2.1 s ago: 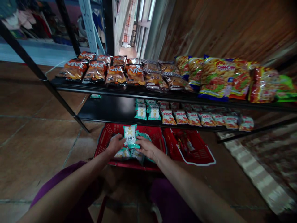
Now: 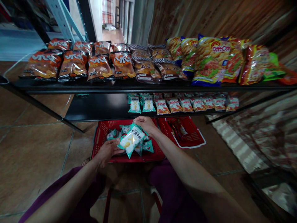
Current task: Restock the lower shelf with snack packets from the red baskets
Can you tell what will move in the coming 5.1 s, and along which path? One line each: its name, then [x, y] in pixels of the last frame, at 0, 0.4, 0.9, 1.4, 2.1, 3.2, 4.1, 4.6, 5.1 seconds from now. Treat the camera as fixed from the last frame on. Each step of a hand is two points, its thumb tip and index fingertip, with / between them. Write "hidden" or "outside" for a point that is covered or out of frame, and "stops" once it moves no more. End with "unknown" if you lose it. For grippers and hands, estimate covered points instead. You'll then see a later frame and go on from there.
teal and white snack packet: [132, 139] [134, 139] [131, 134] [131, 138] [124, 138] [127, 135] [117, 129] stops
left hand: [121, 139]/[124, 142] [123, 139]/[124, 142] [120, 138]/[123, 138] [124, 141]/[125, 135] [121, 129]/[122, 129] [124, 131]/[125, 130] [112, 125]/[114, 129] stops
right hand: [134, 122]/[134, 122] [135, 121]/[135, 122] [136, 122]/[136, 123] [135, 124]/[135, 126] [129, 125]/[129, 126] [129, 123]/[130, 125] [125, 133]/[125, 130] [123, 134]/[126, 134] [124, 134]/[126, 134]

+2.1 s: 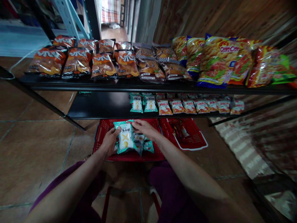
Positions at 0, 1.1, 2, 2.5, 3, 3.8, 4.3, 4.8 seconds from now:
teal and white snack packet: [125, 137] [128, 134] [118, 128] [118, 128] [118, 128] [119, 127] [120, 127] [117, 131]
left hand: [122, 127]/[123, 128] [125, 130]/[126, 129] [114, 123]/[115, 127] stops
right hand: [130, 124]/[130, 125] [131, 122]/[132, 124] [126, 132]/[126, 129] [124, 133]/[128, 133] [125, 133]/[128, 133] [125, 134]/[128, 133] [127, 139]/[125, 140] [121, 145]/[121, 146]

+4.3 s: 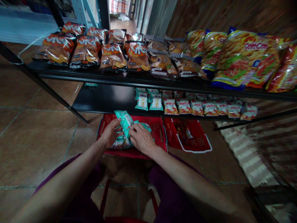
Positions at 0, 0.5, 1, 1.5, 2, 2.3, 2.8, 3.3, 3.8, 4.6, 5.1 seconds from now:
teal and white snack packet: [125, 123] [122, 127] [126, 129] [131, 134] [134, 133] [134, 133] [133, 132] [124, 121] [124, 122] [124, 123] [125, 121]
left hand: [122, 120]/[123, 121] [120, 119]/[121, 122] [123, 120]/[124, 121] [129, 126]/[130, 124] [131, 130]/[132, 126] [133, 133]/[134, 128] [132, 132]/[132, 128] [124, 123]/[124, 122] [122, 122]/[123, 122] [121, 123]/[123, 123] [122, 122]/[119, 122]
right hand: [132, 136]/[130, 136] [125, 141]/[125, 142] [136, 122]/[136, 119] [138, 120]/[138, 122] [139, 118]/[140, 120] [140, 117]/[141, 120] [139, 117]/[139, 119] [130, 126]/[133, 125] [127, 132]/[131, 124] [129, 133]/[130, 123] [130, 132]/[130, 121]

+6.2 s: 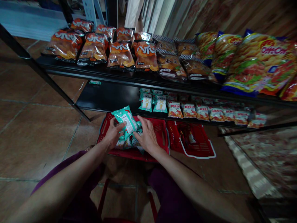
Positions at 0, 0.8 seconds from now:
teal and white snack packet: [126, 121] [133, 119]
right hand: [135, 132]/[136, 118] [137, 126]/[137, 119]

